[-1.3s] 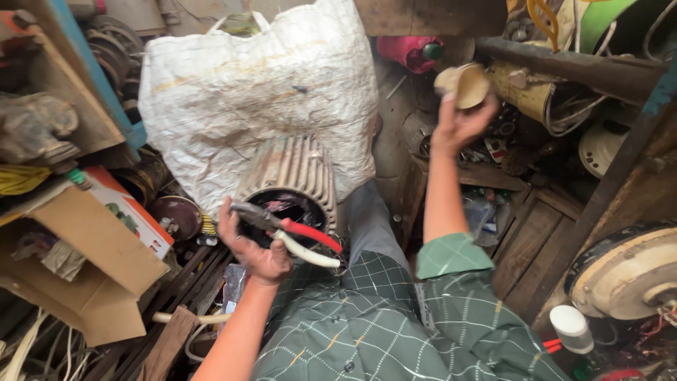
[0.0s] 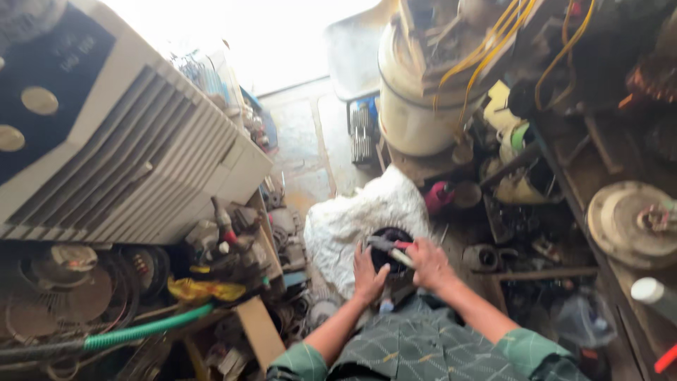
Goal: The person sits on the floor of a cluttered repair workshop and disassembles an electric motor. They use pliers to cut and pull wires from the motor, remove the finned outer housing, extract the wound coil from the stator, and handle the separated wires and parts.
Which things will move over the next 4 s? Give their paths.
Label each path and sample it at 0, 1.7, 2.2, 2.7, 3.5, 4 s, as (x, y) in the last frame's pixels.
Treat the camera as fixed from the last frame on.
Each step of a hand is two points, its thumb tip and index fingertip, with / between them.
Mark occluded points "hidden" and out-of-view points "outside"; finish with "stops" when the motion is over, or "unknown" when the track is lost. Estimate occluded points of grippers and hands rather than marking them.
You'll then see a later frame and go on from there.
finned metal motor housing: (390, 252) (384, 251) (378, 255) (341, 255) (336, 255) (406, 270)
pliers with red and white handles: (394, 250) hidden outside outside hidden hidden
left hand: (391, 263)/(371, 240) (386, 264)/(390, 253) (419, 257)/(396, 261) (328, 252)/(329, 255) (304, 240)/(319, 245) (379, 231)/(383, 234)

